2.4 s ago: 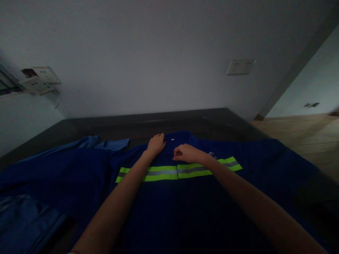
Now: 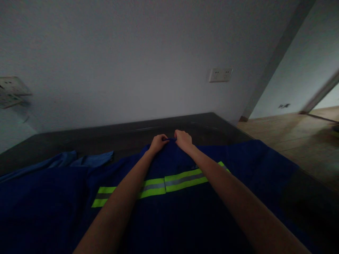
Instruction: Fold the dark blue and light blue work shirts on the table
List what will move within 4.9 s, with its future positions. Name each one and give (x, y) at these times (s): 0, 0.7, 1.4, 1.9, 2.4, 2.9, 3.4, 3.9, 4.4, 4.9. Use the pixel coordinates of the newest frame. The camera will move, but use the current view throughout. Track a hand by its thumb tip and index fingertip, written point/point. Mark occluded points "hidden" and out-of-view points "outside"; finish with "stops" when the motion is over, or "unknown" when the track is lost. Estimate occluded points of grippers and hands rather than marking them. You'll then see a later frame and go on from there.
dark blue work shirt: (168, 209) (168, 212) (168, 212) (167, 212) (168, 211) (168, 213) (169, 212) (168, 212) (169, 216) (172, 227)
left hand: (168, 141)/(168, 141) (167, 151)/(171, 145) (165, 158)/(167, 150) (174, 168)/(176, 155) (174, 170)/(181, 161) (172, 173)/(181, 162) (172, 169)/(177, 157) (174, 171)/(179, 161) (173, 170)/(178, 158) (173, 170)/(177, 163)
right hand: (176, 141)/(175, 137) (181, 136)/(178, 136) (173, 144)/(172, 139) (175, 141)/(174, 142) (171, 140)/(176, 143) (173, 137)/(174, 137) (178, 143)/(175, 143) (175, 150)/(173, 142) (182, 162)/(180, 154) (183, 162)/(181, 154)

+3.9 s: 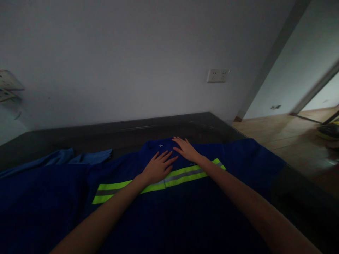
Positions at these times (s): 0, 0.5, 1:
dark blue work shirt: (167, 206) (168, 209) (171, 220)
right hand: (174, 147)/(172, 139) (181, 159)/(178, 151) (182, 159)/(179, 151)

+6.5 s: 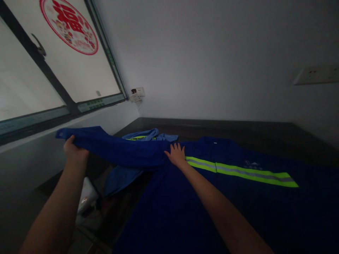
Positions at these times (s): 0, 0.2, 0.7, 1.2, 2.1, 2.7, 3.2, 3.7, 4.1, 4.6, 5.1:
dark blue work shirt: (212, 201) (212, 201) (210, 200) (219, 209) (218, 210) (214, 203) (209, 200) (201, 194) (207, 198) (205, 195) (204, 195)
left hand: (77, 136)/(85, 132) (76, 132)/(81, 126) (136, 109)/(138, 102) (191, 194)/(206, 177) (157, 171)/(157, 169) (155, 174)/(158, 172) (155, 175)/(160, 168) (155, 172)/(157, 171) (153, 176)/(157, 175) (159, 174)/(157, 176) (163, 176)/(170, 169)
right hand: (165, 150)/(171, 145) (165, 151)/(167, 147) (175, 139)/(175, 129) (233, 173)/(230, 165) (313, 216)/(320, 196) unknown

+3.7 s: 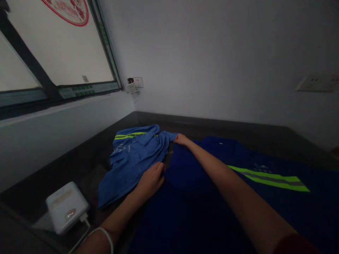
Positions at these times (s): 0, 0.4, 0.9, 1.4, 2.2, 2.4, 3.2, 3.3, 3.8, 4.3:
dark blue work shirt: (220, 202) (220, 204) (219, 201) (217, 200) (219, 201) (219, 202) (222, 205) (222, 208) (223, 212) (224, 208)
left hand: (163, 176)/(166, 174) (161, 180)/(166, 179) (168, 177)/(165, 180) (173, 181)/(181, 172) (181, 193)/(188, 179) (181, 194)/(188, 178) (178, 188)/(180, 173) (174, 182)/(177, 169) (163, 182)/(164, 173) (161, 185)/(165, 176)

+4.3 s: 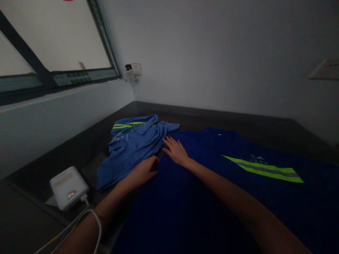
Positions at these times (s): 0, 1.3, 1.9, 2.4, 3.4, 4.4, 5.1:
dark blue work shirt: (215, 195) (215, 197) (215, 195) (214, 192) (212, 188) (212, 194) (213, 196)
left hand: (156, 172)/(160, 164) (155, 166)/(158, 162) (154, 166)/(160, 161) (153, 167)/(159, 164) (154, 167)/(161, 165) (158, 163)/(157, 161) (153, 163)/(157, 161)
right hand: (163, 149)/(163, 140) (163, 170)/(163, 170) (178, 135)/(176, 135) (175, 132)/(174, 130) (172, 131)/(170, 129) (173, 134)/(170, 135) (166, 140)/(166, 137)

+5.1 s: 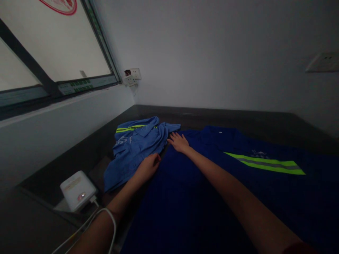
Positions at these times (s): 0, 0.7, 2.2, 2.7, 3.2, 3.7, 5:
dark blue work shirt: (217, 193) (217, 194) (225, 198) (225, 195) (226, 195) (222, 196) (225, 191)
left hand: (157, 163)/(161, 162) (177, 177)/(178, 163) (182, 140)/(177, 135) (181, 141)/(177, 134) (182, 141)/(178, 134) (183, 140)/(182, 135) (183, 143)/(184, 135)
right hand: (168, 141)/(168, 137) (166, 139)/(170, 134) (294, 192)/(278, 174) (321, 238)/(282, 211) (322, 250)/(293, 223) (218, 175)/(217, 158) (276, 230)/(262, 194)

